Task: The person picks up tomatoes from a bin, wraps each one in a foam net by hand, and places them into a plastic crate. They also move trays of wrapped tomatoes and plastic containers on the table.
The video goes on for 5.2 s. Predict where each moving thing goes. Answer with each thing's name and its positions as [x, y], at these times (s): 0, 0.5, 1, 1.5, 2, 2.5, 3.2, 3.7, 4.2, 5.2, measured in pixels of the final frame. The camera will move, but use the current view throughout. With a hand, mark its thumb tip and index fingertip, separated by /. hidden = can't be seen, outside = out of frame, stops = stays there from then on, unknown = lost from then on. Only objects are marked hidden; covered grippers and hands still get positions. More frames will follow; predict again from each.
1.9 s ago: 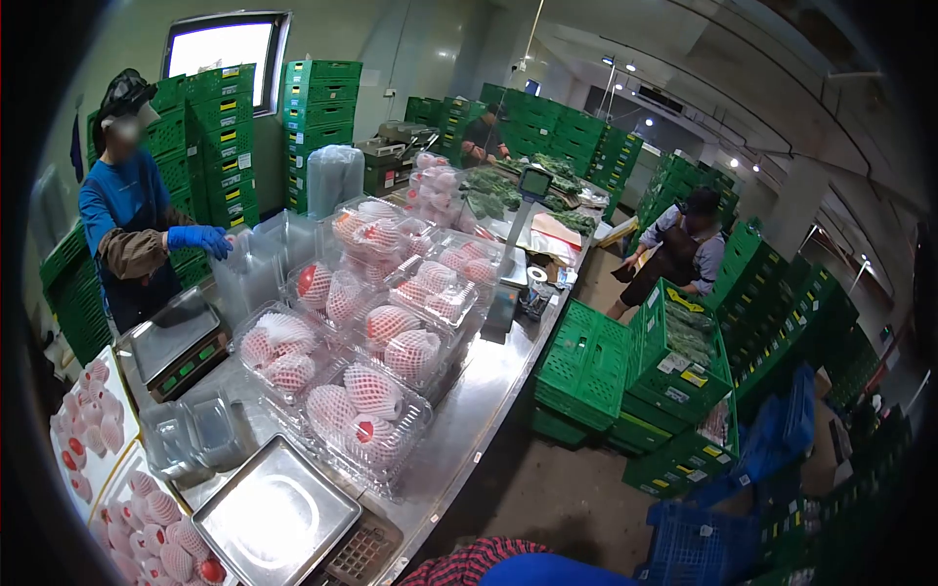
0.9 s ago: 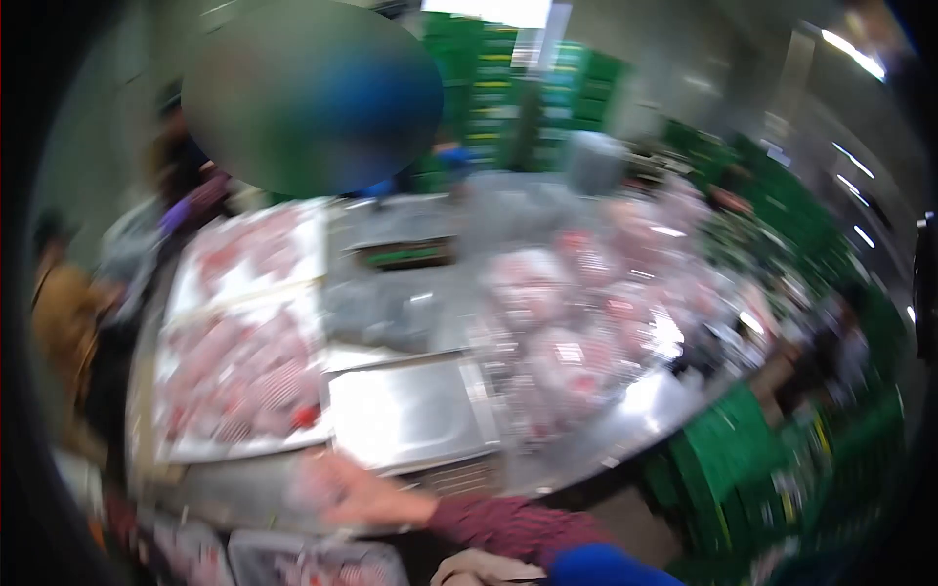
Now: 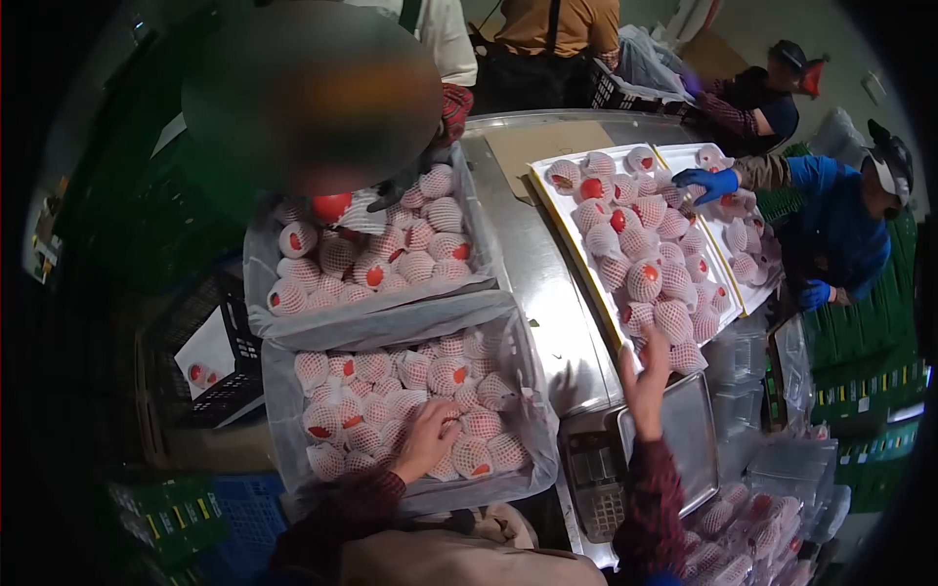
red tomato in white foam net: [450, 375] [441, 382] [374, 442] [359, 441] [354, 450] [354, 456] [401, 456] [377, 455] [374, 462] hidden
left hand: [459, 429]/[455, 407] [437, 399]/[454, 370] [390, 472]/[362, 399] [317, 429]/[365, 418] [343, 453]/[367, 424] [346, 432]/[367, 430] [355, 439]/[349, 441] [362, 478]/[370, 431] [358, 476]/[377, 428] unknown
right hand: [630, 350]/[644, 327] [490, 462]/[488, 442] [402, 420]/[402, 419] [419, 418]/[417, 417] [355, 478]/[362, 433] [353, 478]/[358, 434] [439, 454]/[386, 447] [440, 452]/[412, 467] [430, 457]/[437, 446] unknown

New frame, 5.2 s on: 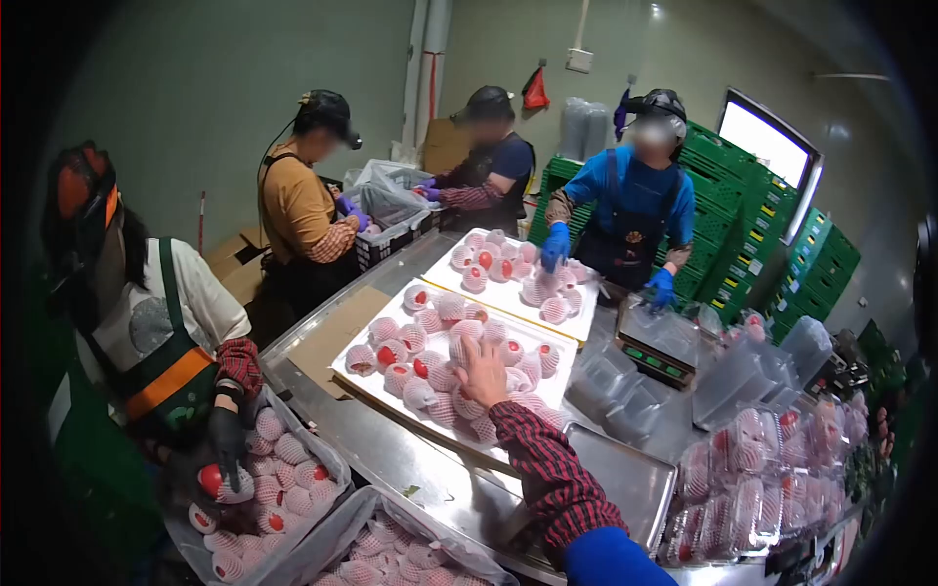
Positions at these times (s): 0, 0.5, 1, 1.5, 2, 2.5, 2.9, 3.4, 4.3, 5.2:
red tomato in white foam net: hidden outside outside [430, 584] [428, 578] [430, 575] [430, 581] [448, 584] hidden hidden

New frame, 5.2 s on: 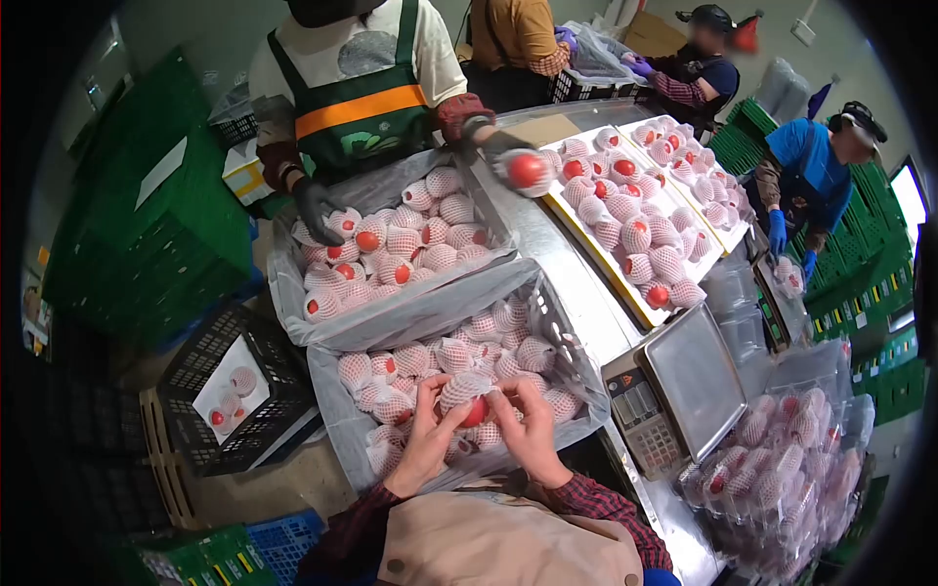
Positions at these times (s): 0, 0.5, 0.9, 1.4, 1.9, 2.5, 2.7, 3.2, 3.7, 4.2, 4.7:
red tomato in white foam net: [466, 400] [474, 410] [495, 398] [482, 402] [524, 409] [253, 385] [243, 383] stops
red tomato in white foam net: hidden hidden hidden hidden [333, 374] [333, 374] [333, 374] [356, 368] [455, 415] [454, 418] [445, 397]
left hand: [466, 403]/[454, 380] [466, 430]/[468, 392] [483, 431]/[467, 387] [486, 425]/[469, 386] [450, 429]/[473, 396] [228, 404]/[231, 395] [320, 387]/[311, 374] [367, 376]/[355, 353] [439, 439]/[437, 390] [444, 430]/[450, 399] [427, 403]/[442, 380]
right hand: [487, 400]/[494, 390] [520, 390]/[512, 388] [526, 391]/[499, 373] [512, 401]/[489, 376] [501, 401]/[482, 400] [452, 443]/[449, 441] [458, 434]/[456, 431] [482, 431]/[478, 432] [482, 392]/[473, 387] [496, 382]/[493, 388] [505, 390]/[503, 384]

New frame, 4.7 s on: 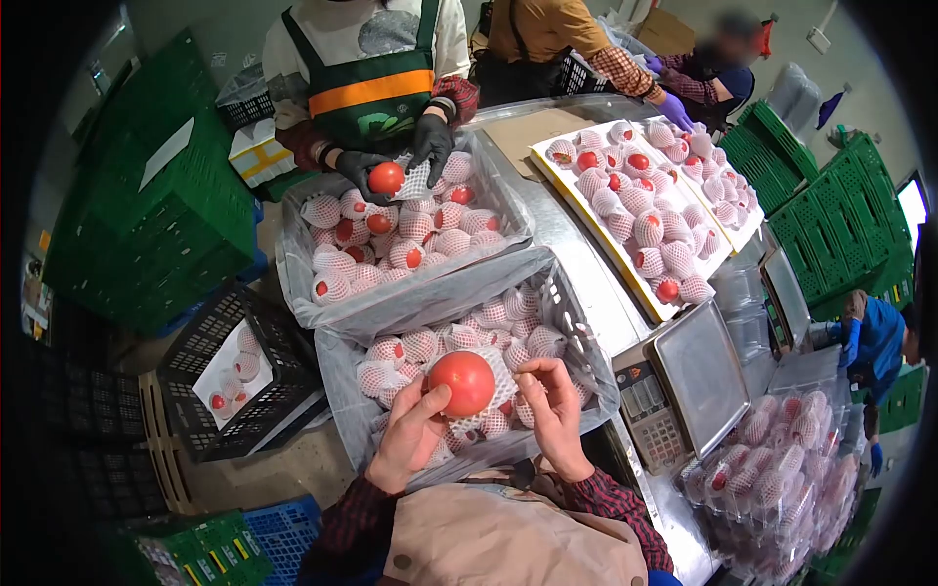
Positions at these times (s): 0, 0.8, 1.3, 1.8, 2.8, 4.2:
red tomato in white foam net: [463, 382] [473, 392] [499, 406] [430, 426] hidden hidden
red tomato in white foam net: hidden hidden hidden hidden [375, 369] [469, 396]
left hand: [445, 388]/[459, 365] [455, 394]/[465, 384] [462, 409]/[481, 387] [389, 432]/[415, 396] [398, 387]/[387, 374] [431, 403]/[468, 387]
right hand: [524, 377]/[522, 370] [511, 378]/[497, 366] [518, 403]/[500, 396] [459, 409]/[449, 393] [482, 419]/[481, 416] [521, 356]/[508, 357]

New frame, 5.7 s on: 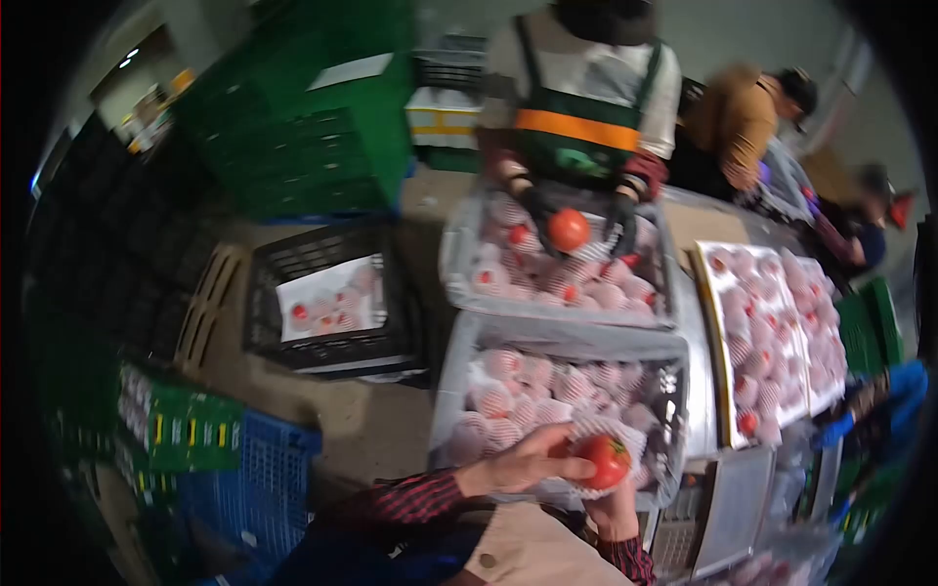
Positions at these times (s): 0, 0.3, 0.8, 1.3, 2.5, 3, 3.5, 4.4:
red tomato in white foam net: [601, 459] [506, 403] hidden hidden hidden hidden hidden hidden
red tomato in white foam net: hidden hidden [499, 384] [548, 407] [633, 439] [620, 442] [596, 442] [637, 423]
left hand: [587, 470]/[605, 438] [515, 405]/[508, 365] [512, 393]/[518, 370] [551, 428]/[551, 396] [572, 428]/[582, 426] [611, 465]/[609, 421] [587, 429]/[603, 418] [634, 447]/[643, 396]
right hand: [614, 447]/[597, 437] [553, 470]/[555, 464] [602, 450]/[600, 449] [596, 443]/[602, 433] [678, 448]/[649, 410] [656, 440]/[636, 416] [624, 443]/[612, 426] [659, 438]/[650, 422]

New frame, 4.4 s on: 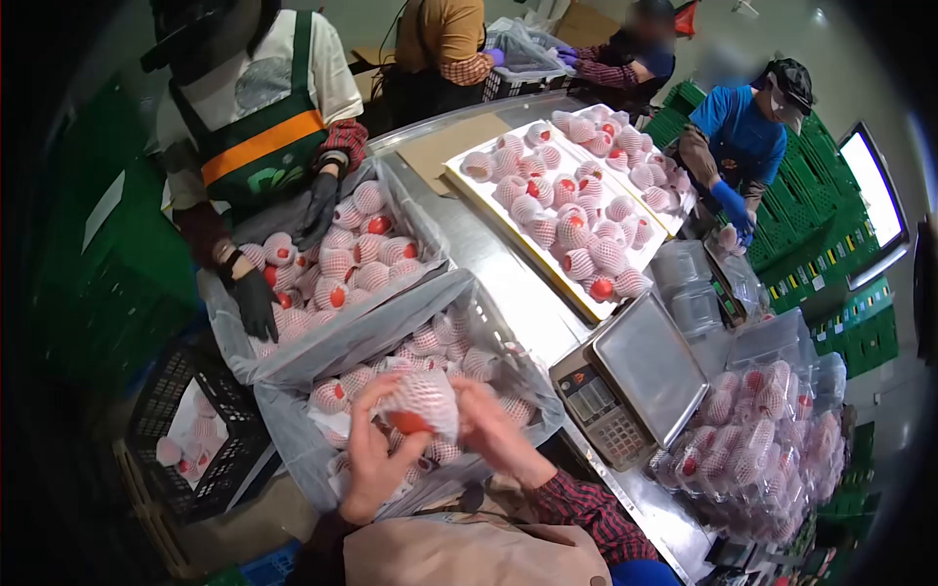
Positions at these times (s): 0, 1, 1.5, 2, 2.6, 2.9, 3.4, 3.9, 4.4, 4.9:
red tomato in white foam net: hidden [359, 460] [389, 434] [401, 444] [416, 439] [411, 443] [401, 432] [423, 419] [379, 445] [382, 461]
left hand: [428, 433]/[395, 384] [359, 477]/[344, 445] [374, 434]/[378, 416] [396, 484]/[388, 425] [401, 473]/[372, 422] [416, 477]/[390, 428] [394, 441]/[381, 419] [405, 445]/[395, 414] [334, 447]/[383, 421] [327, 459]/[387, 436]
right hand: [460, 401]/[446, 388] [468, 360]/[459, 345] [407, 411]/[407, 413] [432, 419]/[430, 402] [445, 409]/[408, 413] [438, 415]/[418, 434] [401, 458]/[412, 404] [455, 409]/[412, 420] [447, 419]/[440, 436] [433, 422]/[412, 428]

